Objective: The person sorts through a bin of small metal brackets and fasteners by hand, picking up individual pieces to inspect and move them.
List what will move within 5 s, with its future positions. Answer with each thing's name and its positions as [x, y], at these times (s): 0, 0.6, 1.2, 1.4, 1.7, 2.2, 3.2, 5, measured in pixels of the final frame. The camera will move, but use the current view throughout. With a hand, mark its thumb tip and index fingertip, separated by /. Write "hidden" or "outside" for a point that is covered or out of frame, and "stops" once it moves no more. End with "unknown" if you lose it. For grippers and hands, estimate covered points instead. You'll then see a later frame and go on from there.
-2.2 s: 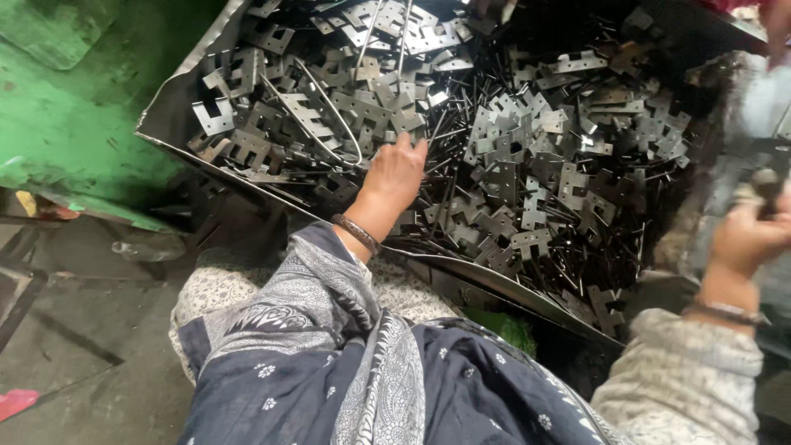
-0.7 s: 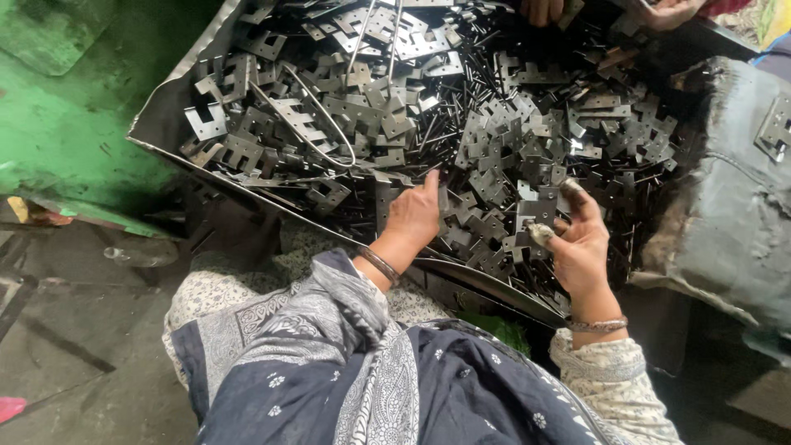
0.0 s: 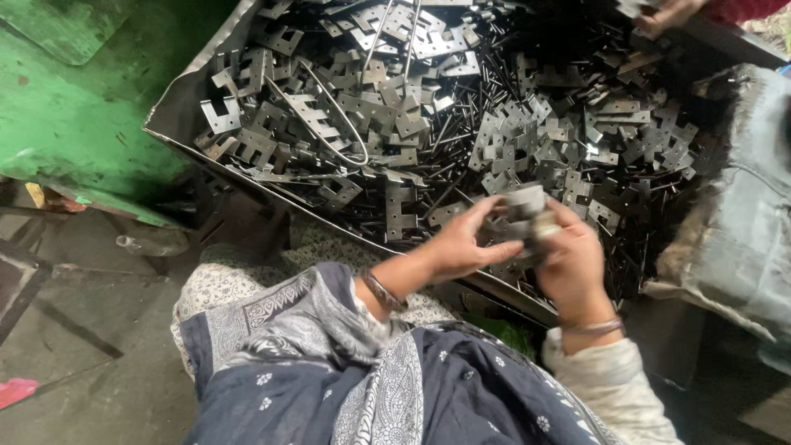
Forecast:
notched metal hinge plate: [497, 222] [736, 199] [769, 250] hidden hidden hidden hidden hidden
notched metal hinge plate: [399, 208] [395, 200] [393, 194] [396, 195] [442, 213] [709, 193] [750, 228] hidden
notched metal hinge plate: hidden hidden [526, 184] [546, 182] [498, 198] [727, 173] hidden hidden
left hand: [497, 225]/[495, 200] [450, 166]/[452, 167] [443, 187]/[450, 170] [433, 194]/[446, 166] [447, 195]/[462, 188] [367, 195]/[367, 194] [366, 136]/[371, 131] [360, 172]/[354, 160]
right hand: [548, 224]/[543, 195] [682, 207]/[689, 198] [513, 183]/[524, 180] [572, 187]/[583, 172] [510, 210]/[511, 186] [708, 214]/[717, 199] [492, 215]/[481, 206] [786, 237]/[786, 221]

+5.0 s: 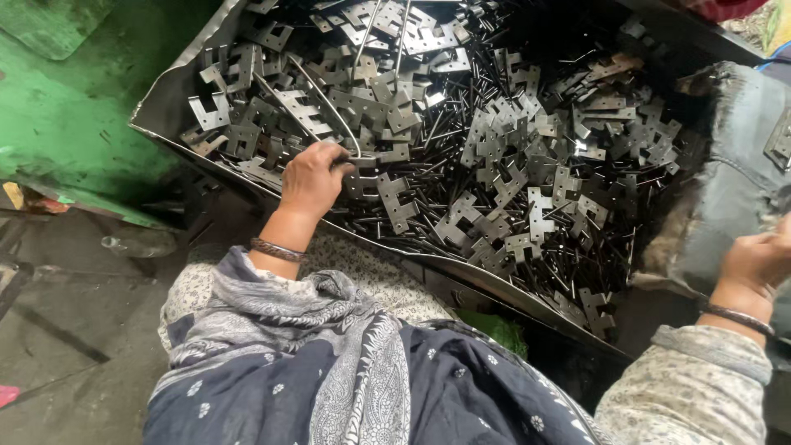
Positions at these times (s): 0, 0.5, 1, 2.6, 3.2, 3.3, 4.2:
long bent wire loop: [311, 109] [311, 109] [311, 109] [306, 100] [269, 120] stops
notched metal hinge plate: [352, 173] [311, 111] [382, 207] hidden hidden hidden hidden
notched metal hinge plate: [397, 201] [397, 201] [433, 203] hidden hidden hidden hidden
notched metal hinge plate: hidden hidden hidden hidden [188, 116] [195, 102] [406, 205]
notched metal hinge plate: hidden hidden hidden hidden [497, 228] [501, 231] [546, 204]
left hand: [351, 167]/[345, 154] [340, 143]/[309, 77] [369, 209]/[375, 203] [299, 105]/[309, 97] [186, 84]/[191, 81] [194, 86]/[196, 81] [389, 204]/[390, 204]
right hand: [771, 234]/[771, 219] [428, 235]/[406, 208] [453, 210]/[439, 202] unknown

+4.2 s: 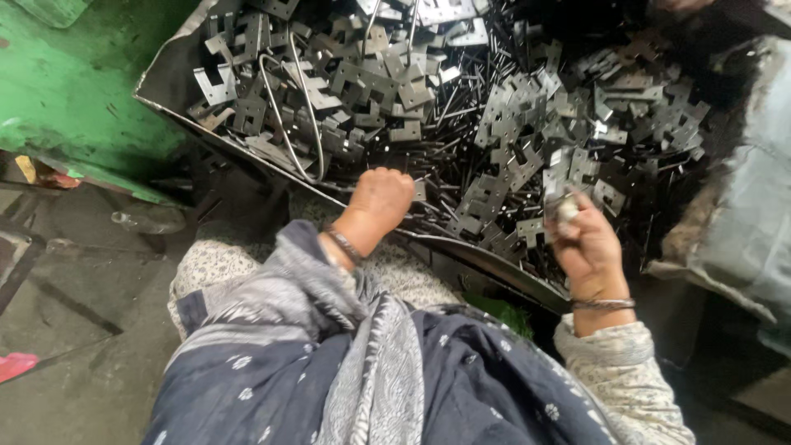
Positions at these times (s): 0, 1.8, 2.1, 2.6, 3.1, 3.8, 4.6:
long bent wire loop: [293, 117] [74, 47] [29, 172] [142, 111] [165, 101] stops
notched metal hinge plate: hidden hidden hidden hidden [372, 151] [405, 144] [403, 136]
left hand: [398, 190]/[398, 190] [124, 75]/[137, 94] [33, 106]/[52, 140] [119, 89]/[73, 43] [352, 153]/[356, 119] [386, 108]/[386, 103] [372, 139]/[355, 124]
right hand: [567, 207]/[571, 181] [689, 203]/[692, 192] [661, 189]/[664, 179] [664, 197]/[667, 186] [654, 204]/[661, 179] [519, 190]/[515, 161] [554, 212]/[555, 193]

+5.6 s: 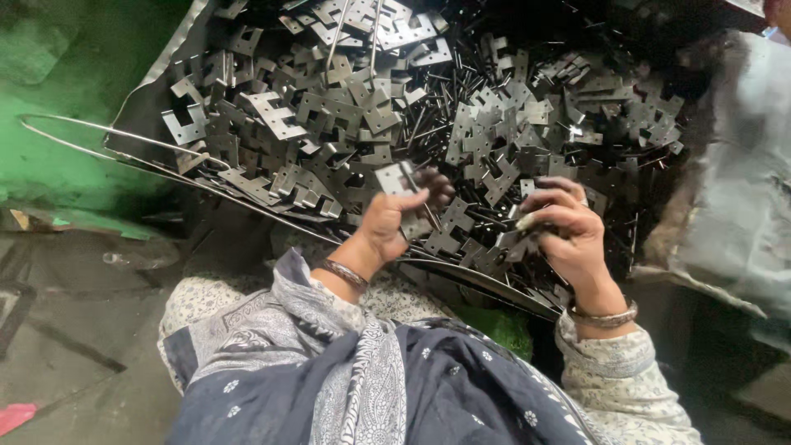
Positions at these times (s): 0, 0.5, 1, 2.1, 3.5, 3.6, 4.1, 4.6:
notched metal hinge plate: [405, 195] [493, 193] [774, 195] [749, 215] hidden hidden hidden hidden
notched metal hinge plate: [525, 229] [520, 178] hidden hidden hidden hidden hidden hidden
notched metal hinge plate: hidden hidden [375, 192] [370, 194] [755, 226] [755, 226] hidden hidden
notched metal hinge plate: hidden hidden hidden hidden [375, 163] [351, 174] [384, 201] [366, 210]
notched metal hinge plate: hidden hidden hidden hidden hidden [482, 176] [535, 178] [494, 181]
left hand: [423, 185]/[431, 172] [490, 207]/[485, 177] [382, 190]/[378, 178] [382, 204]/[381, 202] [383, 182]/[370, 180] [371, 172]/[367, 173] [374, 199]/[372, 202] [372, 180]/[387, 176]
right hand: [537, 224]/[526, 217] [505, 219]/[525, 169] [776, 211]/[772, 196] [587, 185]/[590, 173] [575, 191]/[554, 173] [518, 195]/[490, 174] [537, 171]/[548, 159] [512, 207]/[514, 174]

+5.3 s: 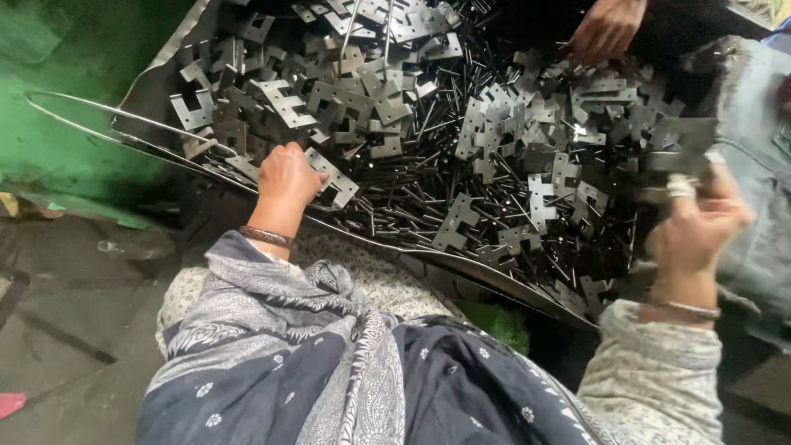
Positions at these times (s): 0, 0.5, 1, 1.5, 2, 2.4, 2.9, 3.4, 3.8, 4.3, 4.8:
notched metal hinge plate: [674, 167] [777, 219] hidden hidden hidden hidden hidden hidden hidden hidden hidden
notched metal hinge plate: [329, 177] [402, 159] [295, 77] [440, 196] [419, 191] [750, 193] [781, 233] [781, 233] [781, 233] hidden hidden
notched metal hinge plate: hidden hidden [484, 217] [576, 191] [490, 192] [765, 175] hidden hidden hidden hidden hidden
notched metal hinge plate: hidden hidden hidden hidden hidden hidden [403, 151] [421, 197] [380, 167] [451, 201] [778, 206]
notched metal hinge plate: hidden hidden hidden [546, 206] [546, 206] [546, 206] [553, 198] [569, 188] [616, 196] [468, 200] hidden
left hand: [329, 174]/[294, 156] [417, 181]/[402, 168] [326, 112]/[311, 94] [427, 199]/[426, 195] [415, 166]/[438, 162] [429, 219]/[446, 207] [402, 129]/[408, 131] [417, 197]/[415, 199] [409, 186]/[401, 179] [451, 185]/[467, 186] [394, 164]/[410, 139]
right hand: [682, 179]/[705, 177] [553, 210]/[545, 191] [511, 228]/[495, 211] [575, 226]/[603, 186] [487, 215]/[490, 184] [732, 218]/[743, 206] [553, 197]/[576, 176] [574, 189]/[580, 175] [626, 194]/[626, 175] [476, 222]/[473, 187] [785, 231]/[789, 213]

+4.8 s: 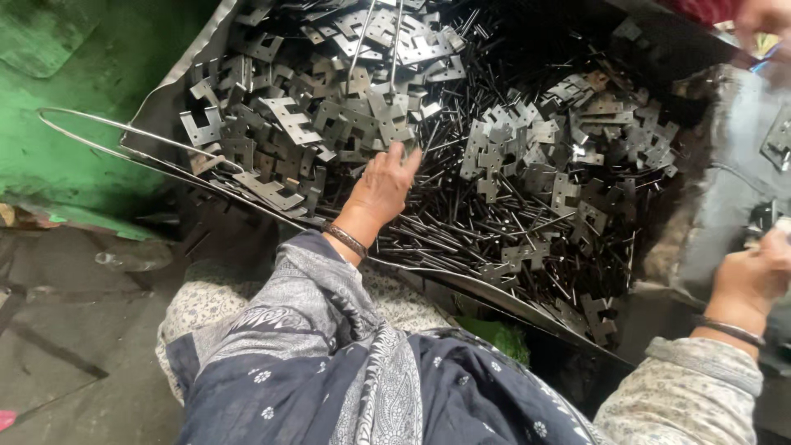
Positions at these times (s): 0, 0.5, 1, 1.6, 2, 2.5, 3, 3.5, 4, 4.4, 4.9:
notched metal hinge plate: [766, 222] [746, 242] hidden hidden hidden hidden hidden hidden hidden hidden hidden
notched metal hinge plate: [393, 130] [361, 112] [391, 206] [370, 192] [365, 200] [653, 194] [774, 245] hidden hidden hidden hidden
notched metal hinge plate: hidden hidden [541, 204] [572, 202] [484, 191] [660, 174] hidden hidden hidden hidden hidden
notched metal hinge plate: hidden hidden hidden hidden hidden [360, 131] [383, 139] [310, 143] [417, 196] [412, 214] [773, 194]
notched metal hinge plate: hidden hidden hidden hidden hidden hidden hidden [513, 178] [550, 201] [458, 206] [781, 181]
left hand: [397, 180]/[412, 157] [359, 141]/[347, 126] [379, 205]/[381, 206] [370, 197]/[365, 195] [374, 179]/[387, 168] [381, 149]/[354, 132] [384, 145]/[360, 138] [281, 124]/[322, 139] [411, 204]/[412, 198] [420, 199]/[433, 190] [396, 188]/[383, 151]
right hand: [774, 246]/[777, 229] [496, 188]/[493, 139] [544, 210]/[542, 190] [579, 188]/[581, 184] [482, 202]/[486, 168] [659, 218]/[668, 198] [596, 178]/[615, 162] [507, 182]/[514, 173] [556, 220]/[556, 195] [467, 236]/[468, 199] [722, 219]/[736, 209]

